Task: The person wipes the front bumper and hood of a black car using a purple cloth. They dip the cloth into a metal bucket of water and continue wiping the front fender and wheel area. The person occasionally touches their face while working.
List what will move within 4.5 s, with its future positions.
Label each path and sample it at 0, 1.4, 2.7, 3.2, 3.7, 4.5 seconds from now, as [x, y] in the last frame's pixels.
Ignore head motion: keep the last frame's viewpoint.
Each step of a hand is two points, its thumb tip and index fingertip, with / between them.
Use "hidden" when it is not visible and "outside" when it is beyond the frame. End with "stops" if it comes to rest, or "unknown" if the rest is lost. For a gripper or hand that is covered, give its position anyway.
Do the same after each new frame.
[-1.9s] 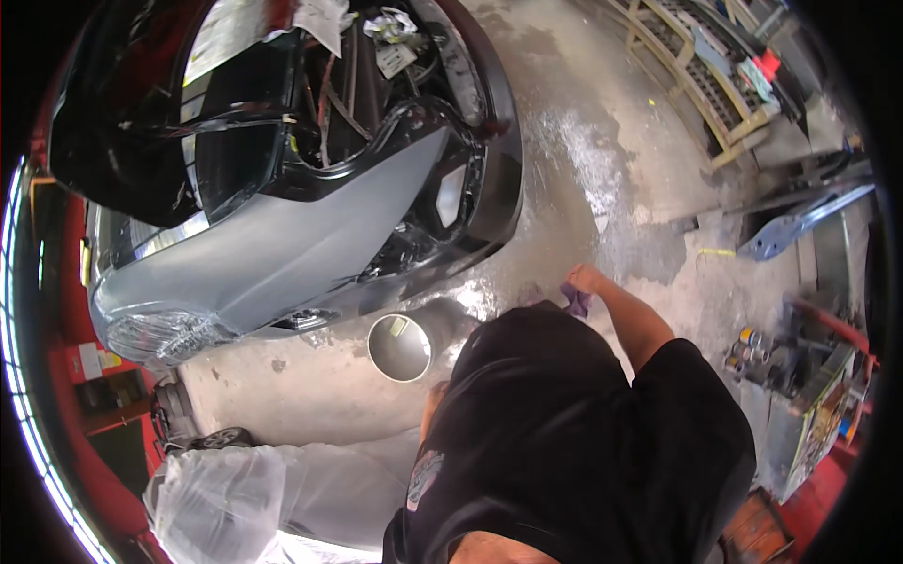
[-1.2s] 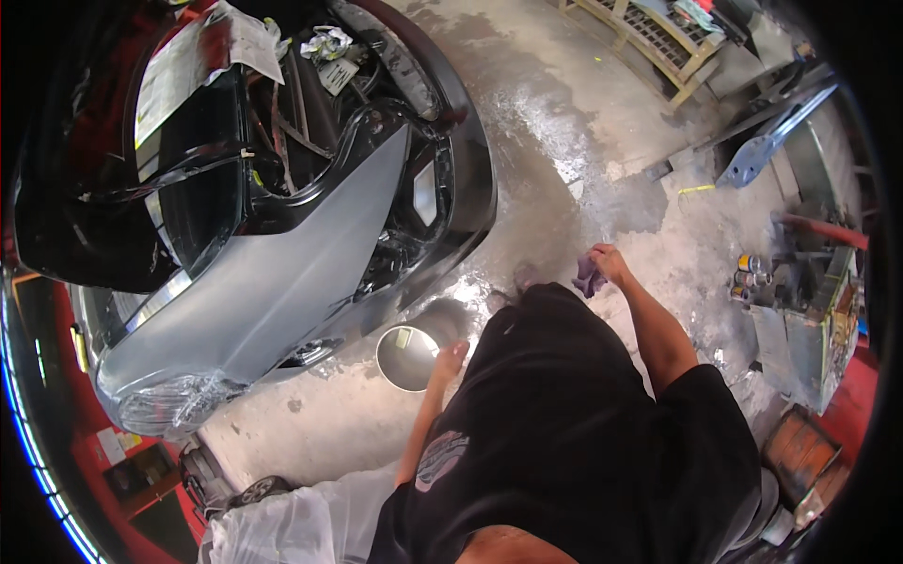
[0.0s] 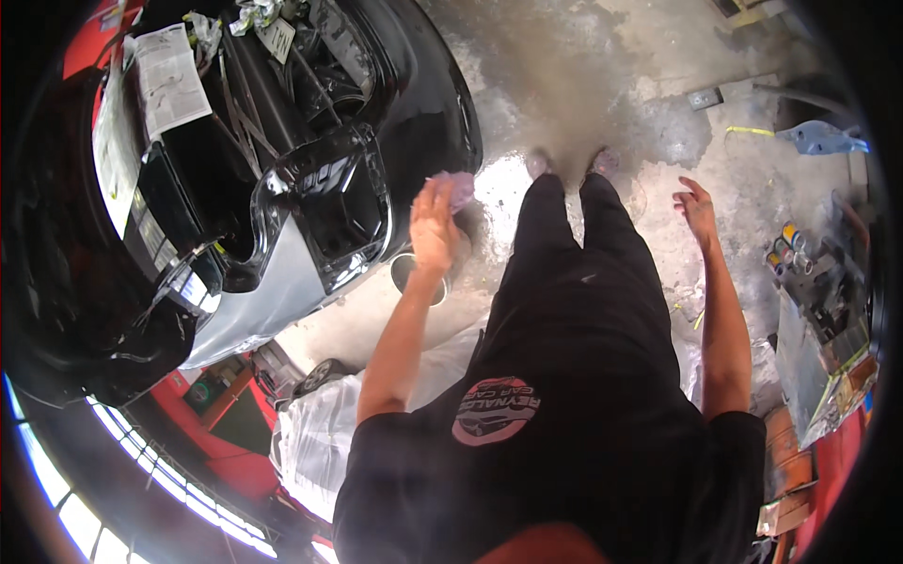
purple cloth: [454, 192] outside outside [408, 17] [428, 21] [459, 92]
left hand: [446, 210]/[449, 182] outside outside [411, 30]/[409, 14] [430, 27]/[431, 21] [457, 94]/[458, 88]
right hand: [681, 193]/[678, 177] [660, 214]/[659, 213] [645, 247]/[645, 244] [647, 202]/[644, 202] [634, 264]/[630, 267] [628, 263]/[622, 267]

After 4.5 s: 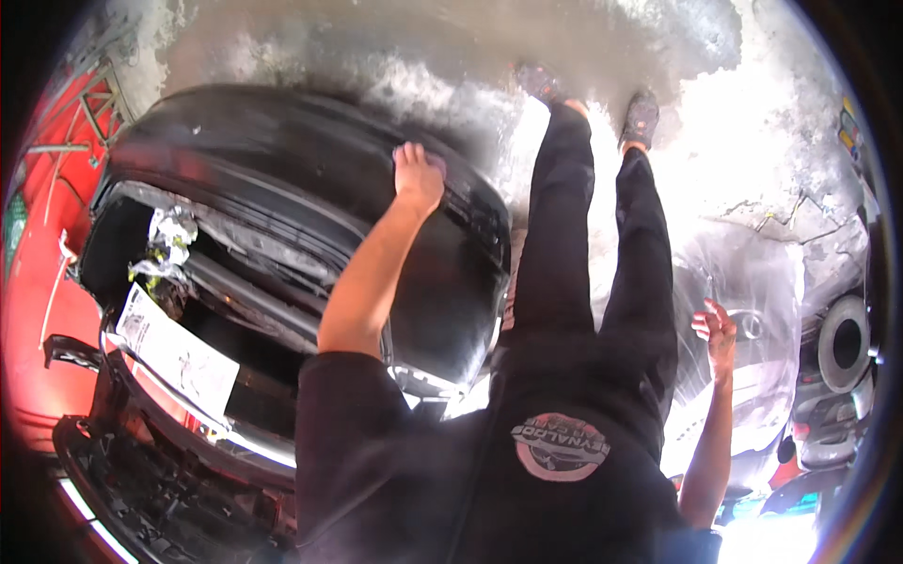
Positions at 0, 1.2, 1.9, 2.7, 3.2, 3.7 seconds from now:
purple cloth: [427, 165] [485, 255] [496, 221] [485, 214] [459, 214] [469, 215]
left hand: [428, 174]/[424, 157] [500, 271]/[497, 257] [500, 227]/[498, 214] [480, 211]/[475, 203] [486, 242]/[482, 240] [489, 244]/[482, 235]
right hand: [711, 313]/[706, 301] [723, 289]/[716, 276] [722, 292]/[717, 279] [715, 288]/[709, 277] [709, 285]/[703, 272] [711, 282]/[705, 270]

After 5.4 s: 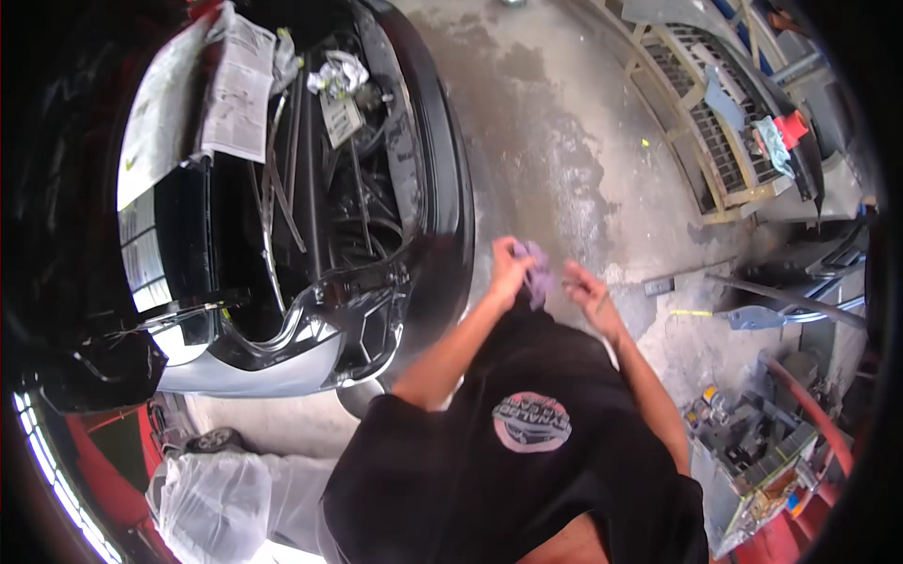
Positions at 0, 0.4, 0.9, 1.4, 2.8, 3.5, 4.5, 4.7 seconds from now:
purple cloth: [533, 271] [448, 185] [456, 176] [446, 127] outside [420, 44] [412, 36] [400, 12]
left hand: [535, 258]/[517, 237] [459, 208]/[457, 181] [474, 207]/[463, 173] [477, 151]/[452, 122] [406, 3]/outside [445, 46]/[427, 38] [426, 38]/[413, 34] [404, 10]/[397, 11]
right hand: [572, 292]/[572, 265] [642, 307]/[644, 296] [641, 272]/[639, 265] [661, 186]/[658, 185] [584, 1]/[589, 11] outside outside/[585, 2] [580, 3]/[579, 9]

